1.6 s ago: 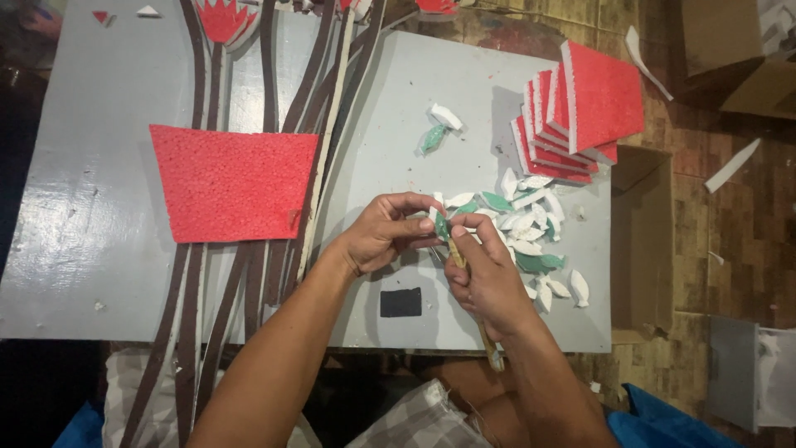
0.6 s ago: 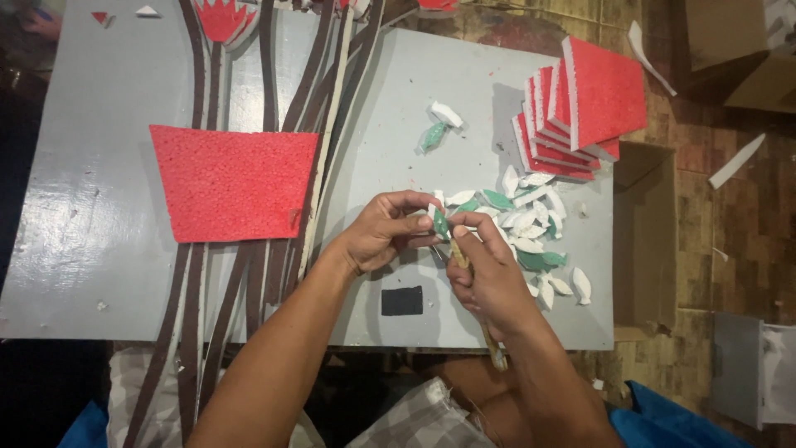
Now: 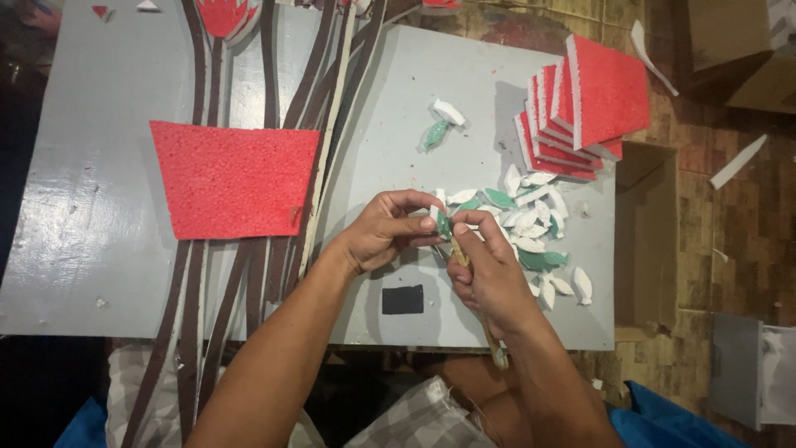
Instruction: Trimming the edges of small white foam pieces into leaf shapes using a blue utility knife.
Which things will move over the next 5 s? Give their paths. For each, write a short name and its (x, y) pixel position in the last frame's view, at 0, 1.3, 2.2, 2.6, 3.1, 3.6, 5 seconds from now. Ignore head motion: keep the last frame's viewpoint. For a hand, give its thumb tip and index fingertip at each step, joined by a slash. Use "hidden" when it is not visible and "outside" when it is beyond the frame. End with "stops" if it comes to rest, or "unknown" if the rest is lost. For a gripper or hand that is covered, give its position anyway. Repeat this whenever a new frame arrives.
wooden-handled carving tool: (476, 296) (478, 303) (478, 302) (478, 298) (470, 274) (462, 251) (468, 255)
right hand: (464, 226)/(452, 221) (460, 231)/(450, 222) (461, 229)/(450, 221) (462, 228)/(450, 220) (450, 239)/(447, 226) stops

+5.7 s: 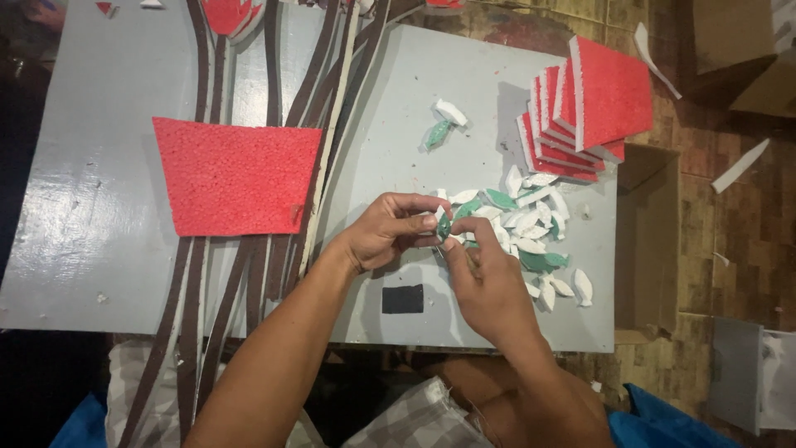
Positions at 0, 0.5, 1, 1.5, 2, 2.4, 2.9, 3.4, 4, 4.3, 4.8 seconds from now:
wooden-handled carving tool: (473, 260) (475, 282) (477, 304) (475, 300) (473, 299) (474, 301) (473, 303) (474, 300) (475, 302) stops
right hand: (453, 245)/(450, 236) (454, 242)/(444, 237) (469, 231)/(454, 227) (466, 229)/(453, 224) (467, 227)/(454, 223) (463, 229)/(452, 223) stops

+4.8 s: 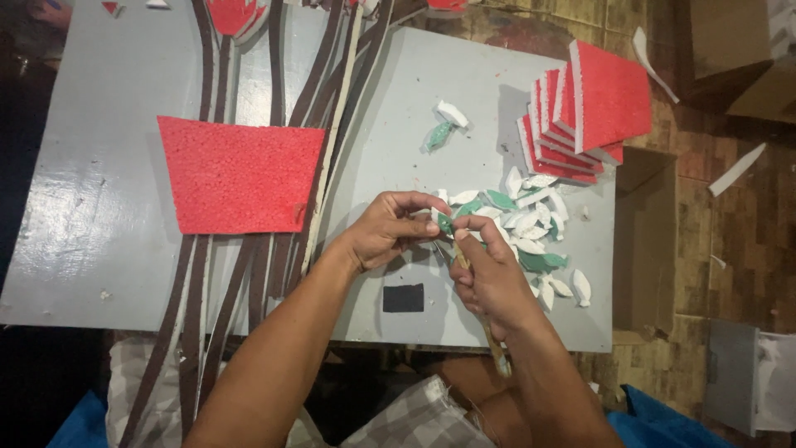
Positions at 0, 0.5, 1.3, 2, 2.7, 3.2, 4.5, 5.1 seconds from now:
wooden-handled carving tool: (479, 304) (485, 300) (539, 227) (500, 247) (515, 225) (523, 220) hidden hidden
green and white foam leaf: (443, 223) (442, 214) (436, 183) (450, 142) (452, 133) stops
green and white foam leaf: hidden hidden hidden hidden (462, 202) (443, 185) (436, 162) (436, 162)
green and white foam leaf: hidden hidden hidden hidden hidden (470, 210) (441, 197) (460, 162)
left hand: (434, 232)/(440, 206) (433, 220)/(443, 195) (424, 183)/(429, 155) (437, 152)/(443, 129) (456, 212)/(455, 189) (445, 199)/(442, 178) (427, 199)/(434, 168) (455, 203)/(458, 186)
right hand: (464, 232)/(453, 226) (476, 228)/(460, 221) (517, 227)/(516, 220) (473, 261)/(486, 248) (478, 221)/(484, 205) (492, 219)/(496, 197) (464, 220)/(451, 211) (538, 217)/(526, 202)

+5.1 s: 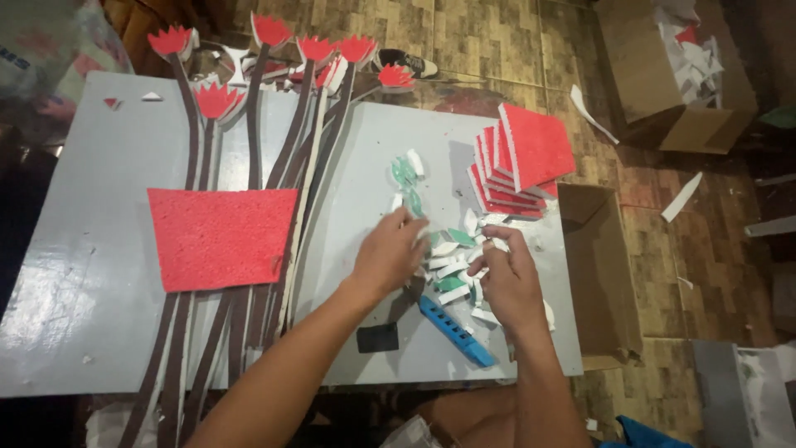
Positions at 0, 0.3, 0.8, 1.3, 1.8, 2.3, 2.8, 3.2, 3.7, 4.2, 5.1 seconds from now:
green and white foam leaf: (432, 239) (431, 237) (405, 242) (399, 251) (402, 248) (403, 250) stops
left hand: (423, 242)/(424, 227) (435, 253)/(426, 237) (407, 257)/(406, 233) (393, 252)/(405, 244) (396, 252)/(408, 235) (398, 253)/(410, 238) (397, 254)/(409, 238) (397, 256)/(408, 239) (396, 256)/(406, 239) (393, 254)/(405, 239) (397, 260)/(408, 244)
right hand: (491, 247)/(482, 235) (481, 251)/(476, 239) (419, 261)/(412, 253) (415, 260)/(408, 254) (416, 261)/(411, 254) (409, 263)/(411, 253) (408, 262)/(411, 253) (409, 264)/(412, 255) (412, 269)/(411, 256) (414, 272)/(409, 256) (410, 267)/(412, 255)

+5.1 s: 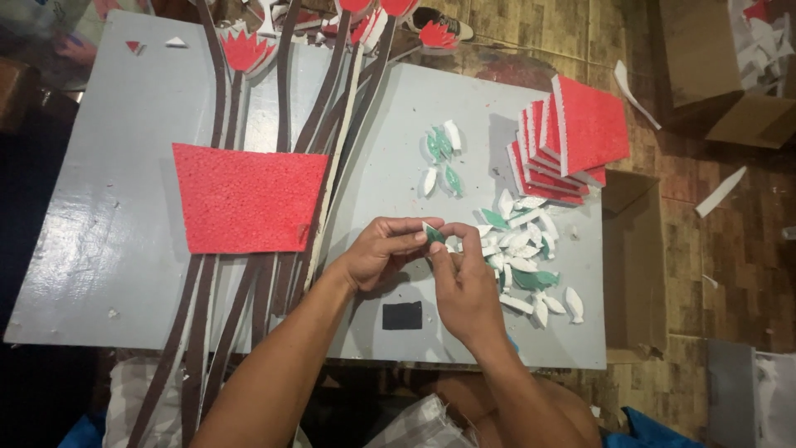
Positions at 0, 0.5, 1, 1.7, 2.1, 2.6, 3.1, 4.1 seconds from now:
right hand: (441, 247)/(442, 234) (446, 253)/(440, 235) (459, 248)/(447, 235) (455, 239)/(436, 244) (456, 239)/(437, 246) (455, 241)/(439, 247) (452, 245)/(438, 246) (447, 255)/(436, 244)

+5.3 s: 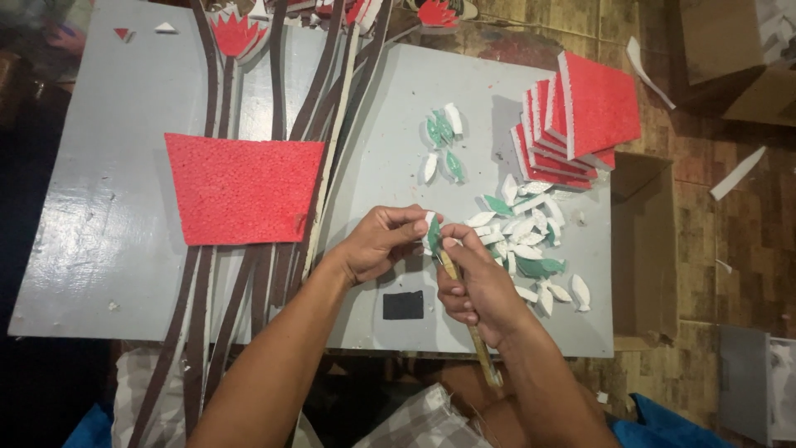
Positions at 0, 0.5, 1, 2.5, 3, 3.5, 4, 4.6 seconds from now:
wooden-handled carving tool: (468, 316) (470, 314) hidden (471, 312) (478, 280) (486, 250) (466, 254) (463, 255)
blue utility knife: hidden hidden (511, 330) hidden (459, 274) (479, 319) (468, 330) (470, 337)
green and white foam leaf: (432, 233) (430, 226) (431, 227) (431, 238) (412, 212) (418, 215) (421, 224) (423, 228)
left hand: (427, 224)/(437, 217) (420, 219)/(431, 210) (426, 224)/(435, 213) (425, 230)/(435, 219) (404, 202)/(419, 195) (413, 205)/(425, 199) (418, 213)/(430, 207) (421, 216)/(434, 210)
right hand: (453, 240)/(441, 232) (452, 241)/(443, 229) (446, 240)/(443, 228) (450, 242)/(440, 240) (445, 277)/(457, 249) (458, 253)/(457, 242) (434, 255)/(431, 245) (433, 257)/(425, 249)

